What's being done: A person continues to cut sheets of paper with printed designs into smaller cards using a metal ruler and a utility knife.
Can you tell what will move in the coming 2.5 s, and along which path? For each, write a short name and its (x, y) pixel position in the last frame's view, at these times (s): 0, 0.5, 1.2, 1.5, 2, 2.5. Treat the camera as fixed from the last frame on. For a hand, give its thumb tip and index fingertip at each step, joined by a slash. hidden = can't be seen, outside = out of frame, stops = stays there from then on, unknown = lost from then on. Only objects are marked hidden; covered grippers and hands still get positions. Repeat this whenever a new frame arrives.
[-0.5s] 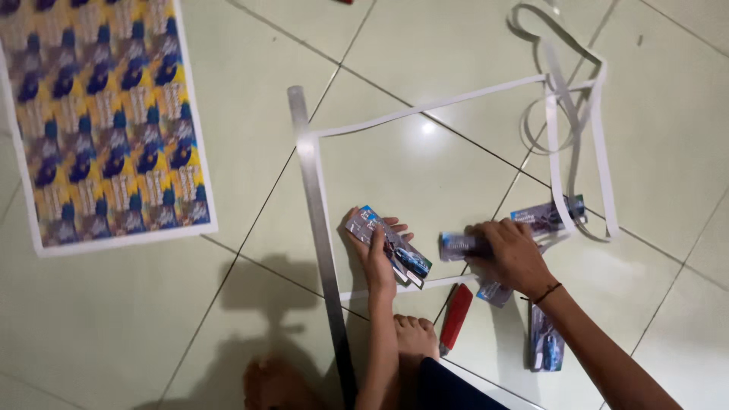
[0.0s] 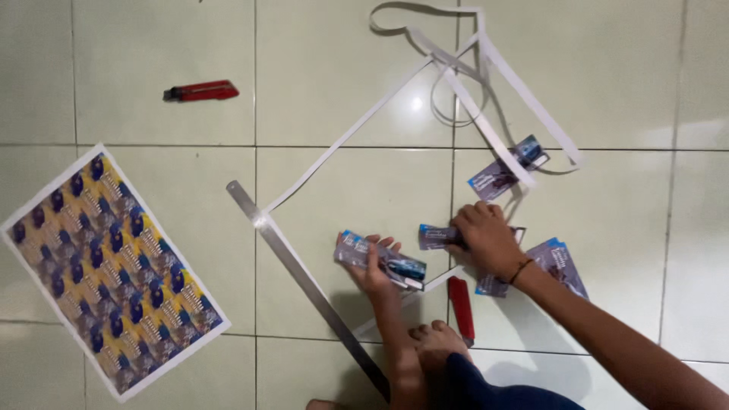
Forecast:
stack of printed cards: (380, 260) (401, 256) (410, 253) (414, 254) (420, 259) (404, 260)
purple and blue printed card: (447, 237) (459, 205) (412, 251) (415, 253) (422, 257) (405, 258)
purple and blue printed card: (499, 264) (499, 264) (484, 272) (484, 278) (503, 260) (428, 226)
left hand: (372, 248)/(340, 240) (404, 238)/(380, 228) (396, 234)/(376, 216) (391, 229)/(405, 223) (413, 241)/(395, 219) (394, 239)/(374, 227)
right hand: (450, 253)/(455, 228) (454, 209)/(467, 209) (484, 281)/(500, 239) (477, 294)/(494, 246) (482, 258)/(503, 247) (444, 259)/(454, 248)

